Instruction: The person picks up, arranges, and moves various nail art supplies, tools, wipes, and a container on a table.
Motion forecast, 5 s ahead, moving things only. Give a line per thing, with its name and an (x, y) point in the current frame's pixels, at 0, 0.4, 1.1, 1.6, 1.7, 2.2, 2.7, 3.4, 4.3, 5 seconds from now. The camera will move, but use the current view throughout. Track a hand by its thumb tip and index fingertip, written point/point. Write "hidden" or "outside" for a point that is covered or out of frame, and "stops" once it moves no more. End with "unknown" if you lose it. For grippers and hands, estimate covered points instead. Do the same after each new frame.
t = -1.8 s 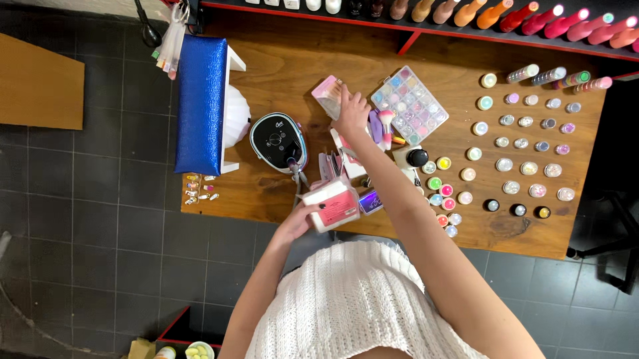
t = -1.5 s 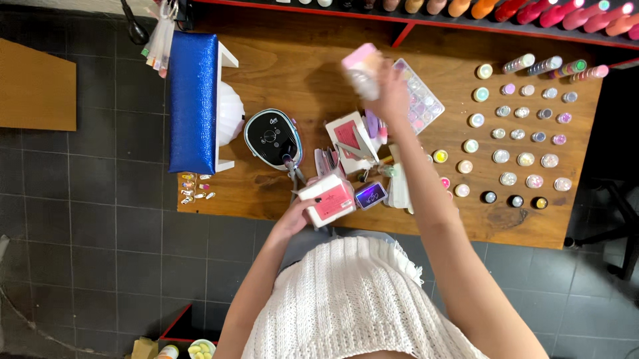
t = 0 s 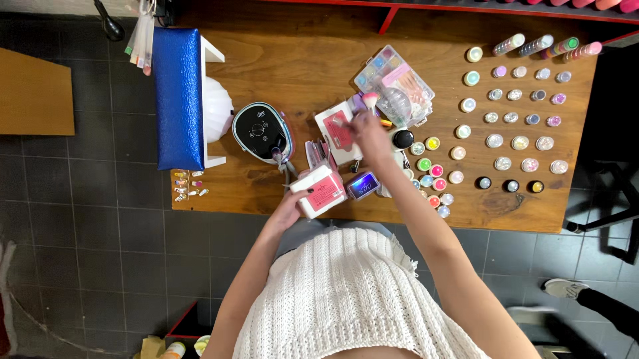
small white wipes pack with pink label: (318, 191) (315, 190) (314, 192) (313, 192) (312, 193) (321, 175) (327, 169) (328, 170) (329, 176) (331, 167)
large white wipes pack with pink label: (340, 132) (340, 132) (340, 132) (338, 129) (337, 128) (342, 111) (340, 141) (317, 80) (280, 53) (252, 55)
metal nail tip clipper: (353, 130) (411, 86) (420, 95) stops
left hand: (315, 187)/(314, 175) (312, 185)/(311, 173) (310, 185)/(309, 174) (307, 189)/(306, 178) (307, 188)/(305, 177) (314, 175)/(314, 171) (315, 156)/(319, 153) (327, 169)/(318, 165) (322, 174)/(314, 165) (322, 164)/(318, 160)
right hand: (353, 134)/(353, 128) (406, 104)/(413, 97) (349, 148)/(363, 130) (338, 153)/(366, 128) (337, 150)/(361, 128) (347, 125)/(370, 108) (357, 137)/(357, 124) (328, 67)/(340, 69) (290, 92)/(285, 61) (274, 78)/(276, 52)

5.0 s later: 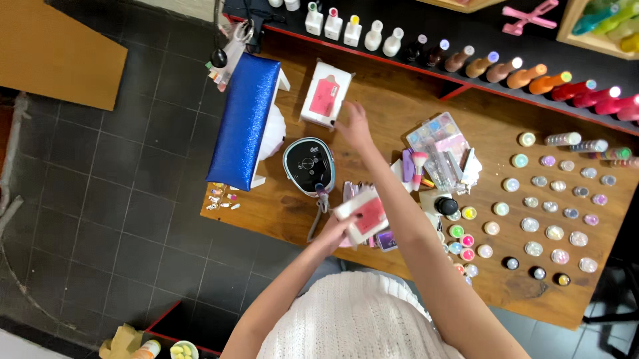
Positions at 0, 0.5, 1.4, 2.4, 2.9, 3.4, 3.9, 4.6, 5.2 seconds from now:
small white wipes pack with pink label: (363, 215) (366, 188) (331, 96) (323, 100) stops
pink toe separators: (345, 237) (345, 237) (345, 237) (345, 237) (345, 233) (345, 231) (345, 232) (298, 231) (284, 202)
bunch of nail files: (354, 192) (354, 192) (354, 192) (354, 192) (361, 219) (356, 217) (356, 218) (352, 219) (350, 223)
left hand: (363, 216)/(356, 209) (363, 186)/(359, 183) (354, 222)/(351, 213) (349, 229)/(349, 220) (351, 234)/(346, 211) (338, 252)/(347, 215) (343, 251)/(347, 213) (303, 254)/(292, 215) (290, 223)/(276, 186)
right hand: (332, 122)/(340, 99) (372, 197)/(379, 179) (328, 105)/(345, 103) (384, 159)/(390, 149) (371, 221)/(364, 210) (360, 223)/(353, 210) (362, 220)/(354, 206) (361, 223)/(353, 210) (366, 218)/(356, 213)

